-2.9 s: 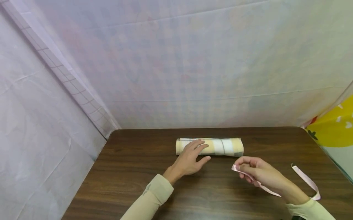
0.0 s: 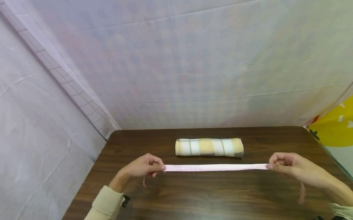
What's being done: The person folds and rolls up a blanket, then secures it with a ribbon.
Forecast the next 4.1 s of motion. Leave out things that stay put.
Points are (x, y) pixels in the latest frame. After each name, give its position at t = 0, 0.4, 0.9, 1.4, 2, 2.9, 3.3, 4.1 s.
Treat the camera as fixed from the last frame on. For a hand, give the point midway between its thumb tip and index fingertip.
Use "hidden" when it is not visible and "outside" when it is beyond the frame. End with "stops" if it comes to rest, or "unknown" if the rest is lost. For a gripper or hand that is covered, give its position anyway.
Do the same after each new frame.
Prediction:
pink satin ribbon: (216, 167) (214, 174) stops
left hand: (170, 169) (164, 170) (158, 170) (154, 166) (148, 162) (143, 157) (160, 152) unknown
right hand: (273, 166) (270, 169) (273, 171) (277, 172) (283, 172) (292, 163) (271, 154) unknown

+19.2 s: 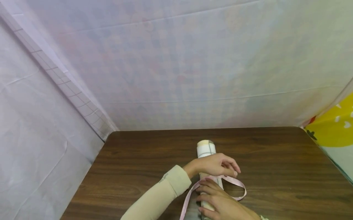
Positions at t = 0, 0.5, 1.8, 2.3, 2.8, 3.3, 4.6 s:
left hand: (241, 172) (214, 166) (210, 169) (209, 168) (210, 168) (211, 168) (213, 165)
right hand: (202, 202) (202, 202) (219, 167) (219, 174) (220, 174) (219, 172) (219, 177)

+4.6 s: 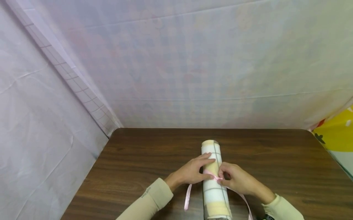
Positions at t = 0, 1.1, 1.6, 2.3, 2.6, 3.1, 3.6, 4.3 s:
right hand: (223, 178) (222, 177) (223, 174) (222, 172) (222, 169) (219, 165) (226, 162) unknown

